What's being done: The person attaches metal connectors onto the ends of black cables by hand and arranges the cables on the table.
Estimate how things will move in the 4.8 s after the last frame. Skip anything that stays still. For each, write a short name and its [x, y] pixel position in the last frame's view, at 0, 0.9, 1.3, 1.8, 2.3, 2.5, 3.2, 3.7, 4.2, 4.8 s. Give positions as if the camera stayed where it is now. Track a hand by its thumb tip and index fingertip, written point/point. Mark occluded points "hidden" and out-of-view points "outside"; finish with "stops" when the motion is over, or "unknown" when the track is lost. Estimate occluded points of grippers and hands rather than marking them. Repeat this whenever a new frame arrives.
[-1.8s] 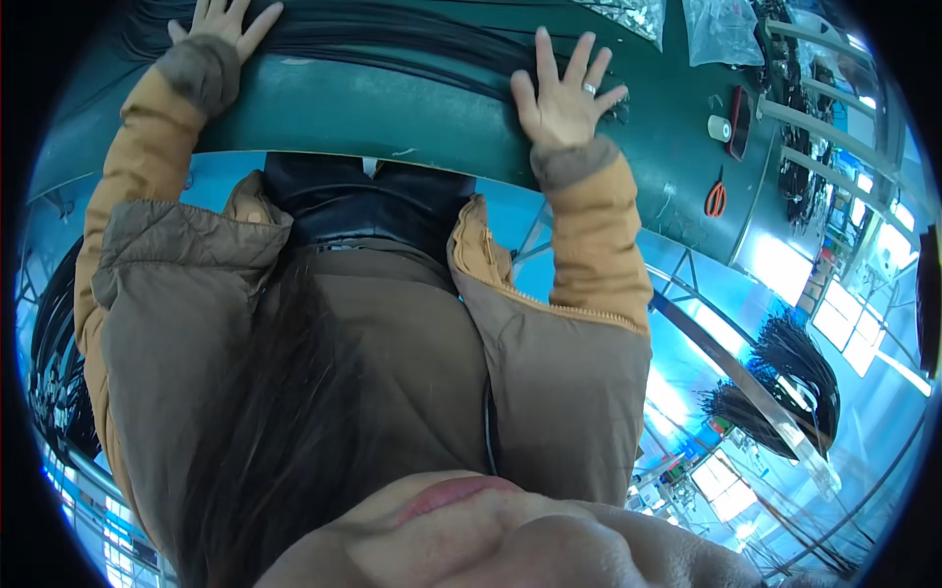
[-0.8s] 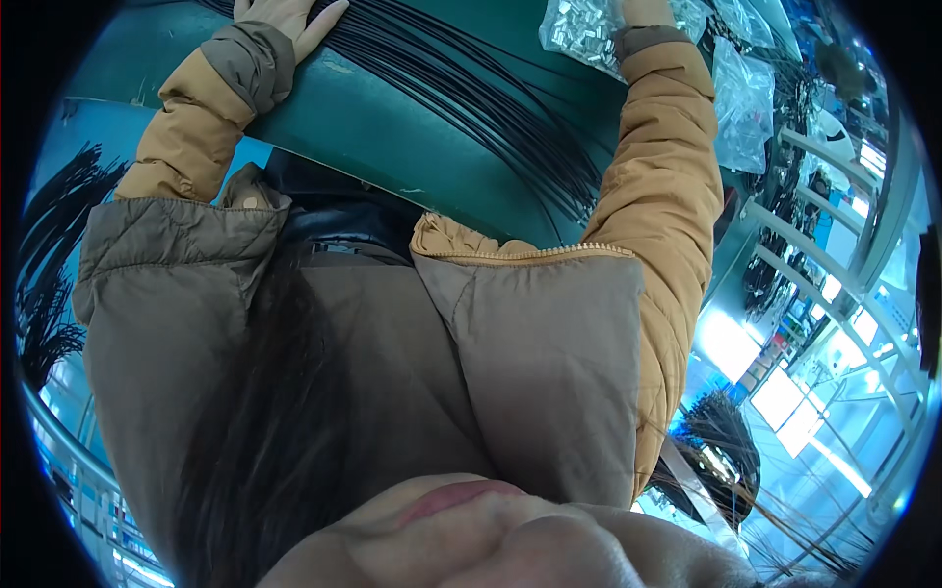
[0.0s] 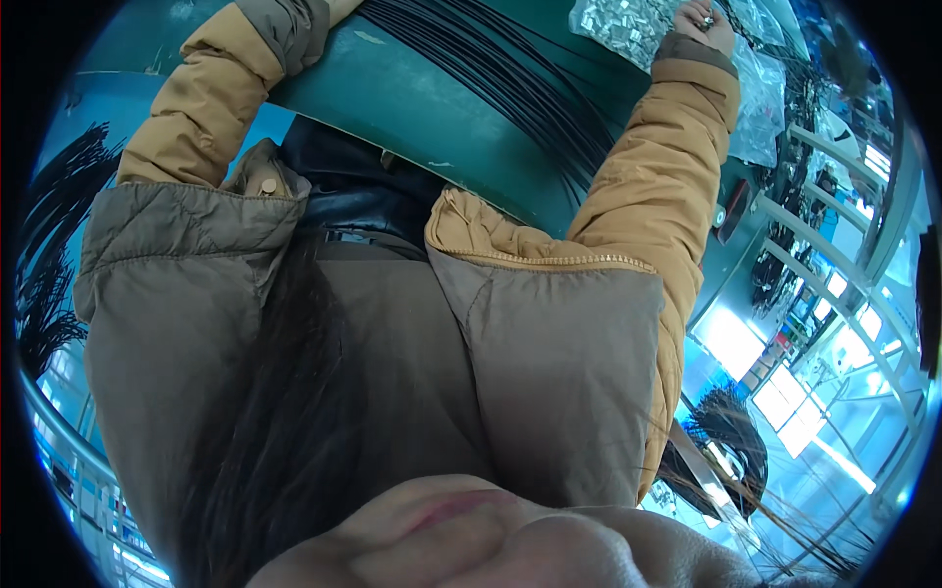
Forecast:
handful of metal connectors: [705, 19] [642, 214] [601, 230] [592, 223] [593, 229] [590, 225] [584, 211] [574, 203] [563, 194] [568, 191]
black cable: hidden [429, 48] [459, 69] [450, 67] [432, 57] [437, 62] [407, 49] [401, 47] [410, 51] [404, 44]
left hand: outside [556, 172]/[581, 169] [582, 169]/[590, 166] [568, 163]/[575, 159] [550, 157]/[560, 153] [551, 164]/[555, 164] [534, 158]/[547, 157] [559, 172]/[582, 160] [556, 139]/[556, 132] [550, 146]/[550, 141]
right hand: [707, 2]/[710, 12] [662, 203]/[655, 195] [627, 214]/[621, 204] [612, 203]/[611, 188] [602, 204]/[601, 188] [597, 199]/[592, 186] [588, 175]/[584, 171] [563, 151]/[550, 150] [582, 166]/[579, 156] [591, 165]/[585, 163]

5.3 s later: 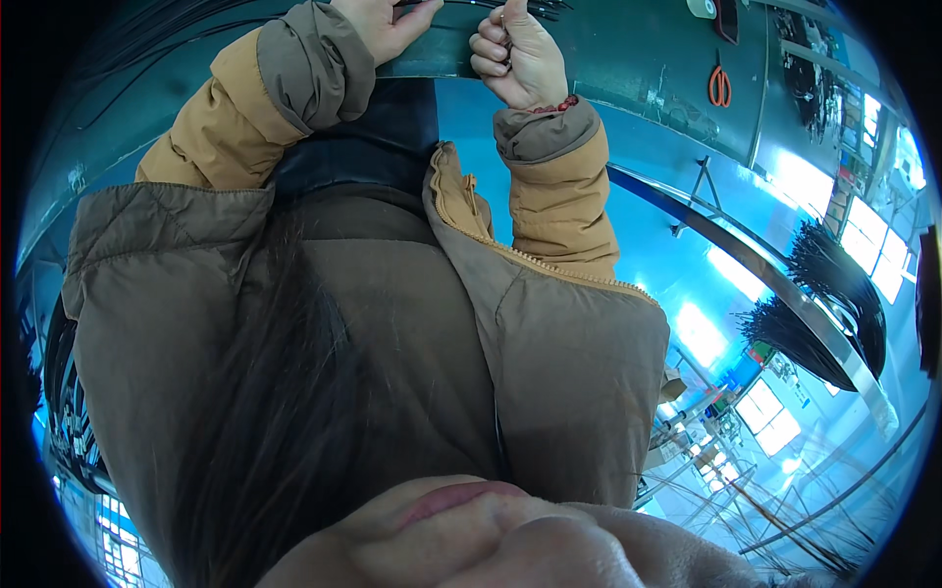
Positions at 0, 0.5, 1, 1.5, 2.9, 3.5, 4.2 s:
black cable: [235, 22] [232, 25] [234, 29] [217, 35] [234, 28] [278, 12] [278, 12]
black cable: hidden hidden hidden hidden [337, 31] [243, 73] [243, 70]
left hand: [434, 0]/outside [431, 16]/[436, 9] [428, 21]/[436, 10] [458, 8]/[456, 3] [317, 42]/[322, 25] [399, 56]/[407, 27] [461, 37]/[465, 32]
right hand: outside/[501, 22] [482, 13]/[498, 37] [452, 2]/[470, 26] outside/[470, 7] outside/[590, 15] [565, 27]/[549, 39] [568, 39]/[553, 26]

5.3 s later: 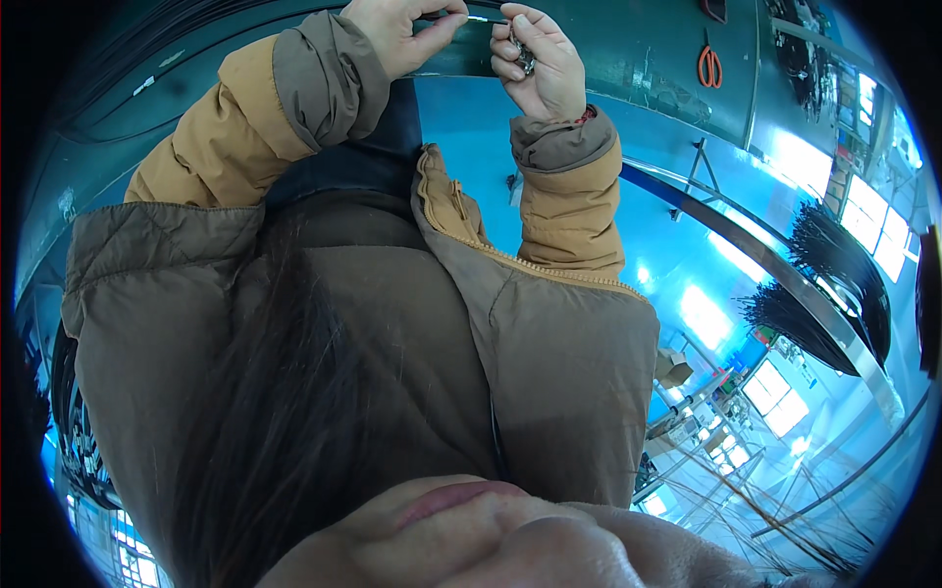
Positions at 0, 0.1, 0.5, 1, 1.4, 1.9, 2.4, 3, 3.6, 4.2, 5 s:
handful of metal connectors: [524, 59] [525, 58] [526, 62] [523, 65] [525, 69] hidden hidden [520, 35] [569, 49] [579, 45] [310, 218]
black cable: [191, 112] [191, 112] [192, 113] [192, 112] [190, 113] [190, 116] [187, 121] [192, 127] [261, 53] [277, 43] hidden
left hand: [456, 18]/[457, 13] [454, 17]/[455, 12] [456, 18]/[455, 12] [454, 16]/[453, 10] [452, 14]/[451, 8] [451, 17]/[451, 9] [468, 28]/[480, 4] [466, 21]/[461, 13] [159, 92]/[156, 82] [147, 92]/[146, 83] [161, 78]/[166, 56]
right hand: [520, 16]/[507, 10] [522, 16]/[508, 11] [524, 17]/[504, 16] [514, 17]/[500, 19] [508, 20]/[498, 17] [512, 19]/[499, 18] [500, 8]/[486, 22] [487, 13]/[487, 24] [543, 26]/[536, 37] [548, 11]/[545, 23] [239, 325]/[190, 332]

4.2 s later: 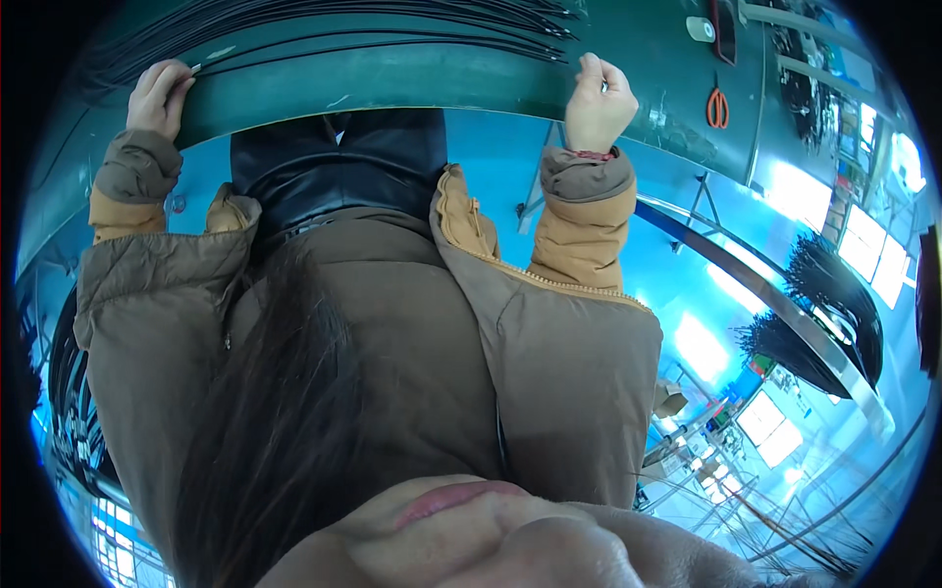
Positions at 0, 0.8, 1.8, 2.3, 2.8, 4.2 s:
bundle of black cables: [294, 7] hidden hidden hidden outside outside
handful of metal connectors: [603, 87] [423, 226] hidden hidden hidden [573, 44]
black cable: [316, 51] hidden [463, 83] stops
left hand: [186, 78]/[186, 68] [205, 67]/[213, 45] unknown
right hand: [579, 53]/[574, 63] [353, 309]/[299, 310] [333, 494]/[311, 497] outside outside [563, 7]/[548, 0]

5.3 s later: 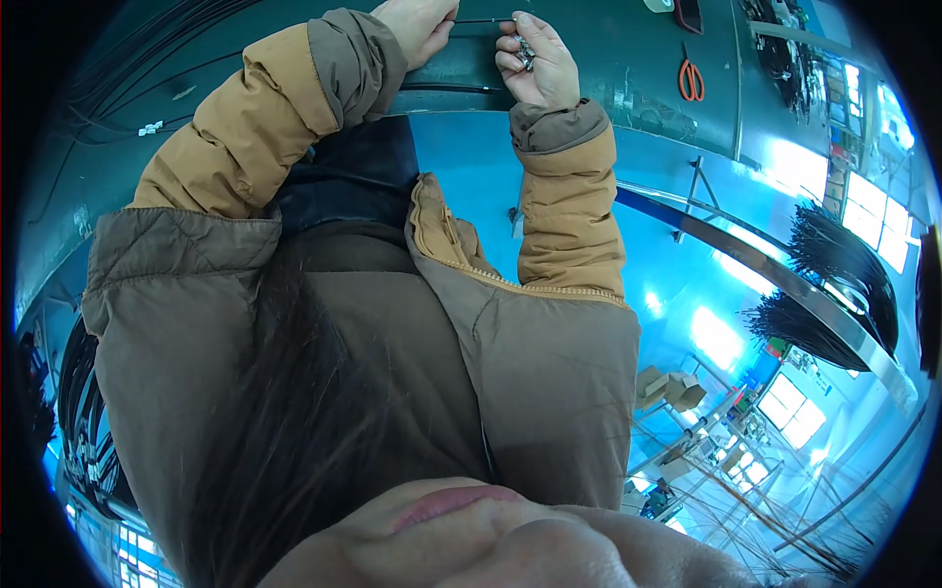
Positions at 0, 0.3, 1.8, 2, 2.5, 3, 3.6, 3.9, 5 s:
black cable: [228, 57] [231, 59] [203, 59] [207, 57] [216, 55] [219, 58] [224, 63] [222, 69] [385, 64]
left hand: [446, 23]/[444, 16] [447, 25]/[445, 18] [447, 17]/[447, 12] [446, 17]/[447, 13] [445, 19]/[446, 15] [445, 27]/[447, 21] [458, 22]/[467, 8] [468, 20]/[467, 16] [175, 83]/[183, 65]
right hand: [525, 18]/[515, 13] [521, 22]/[518, 16] [513, 24]/[507, 14] [510, 20]/[504, 11] [509, 23]/[497, 12] [510, 33]/[502, 21] [494, 17]/[484, 18] [498, 16]/[495, 20] [528, 65]/[524, 70]

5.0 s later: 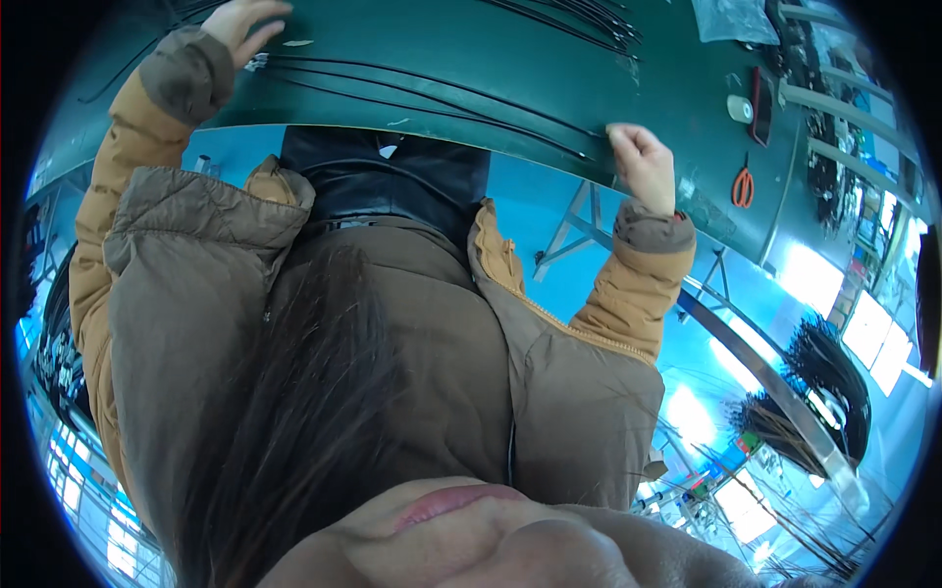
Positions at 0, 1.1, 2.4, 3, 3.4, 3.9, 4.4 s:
handful of metal connectors: hidden [620, 120] [580, 108] [582, 115] hidden hidden hidden
black cable: hidden [306, 7] [323, 18] [318, 31] stops
left hand: [273, 25]/[286, 9] [497, 37]/[493, 26] [542, 54]/[538, 48] [541, 68]/[545, 62] [542, 70]/[549, 55] [562, 68]/[571, 47] [563, 64]/[562, 57]
right hand: [610, 132]/[604, 135] [621, 87]/[617, 80] [582, 66]/[569, 62] [577, 66]/[564, 69] [568, 56]/[555, 59] [578, 59]/[575, 67] [584, 56]/[579, 72]

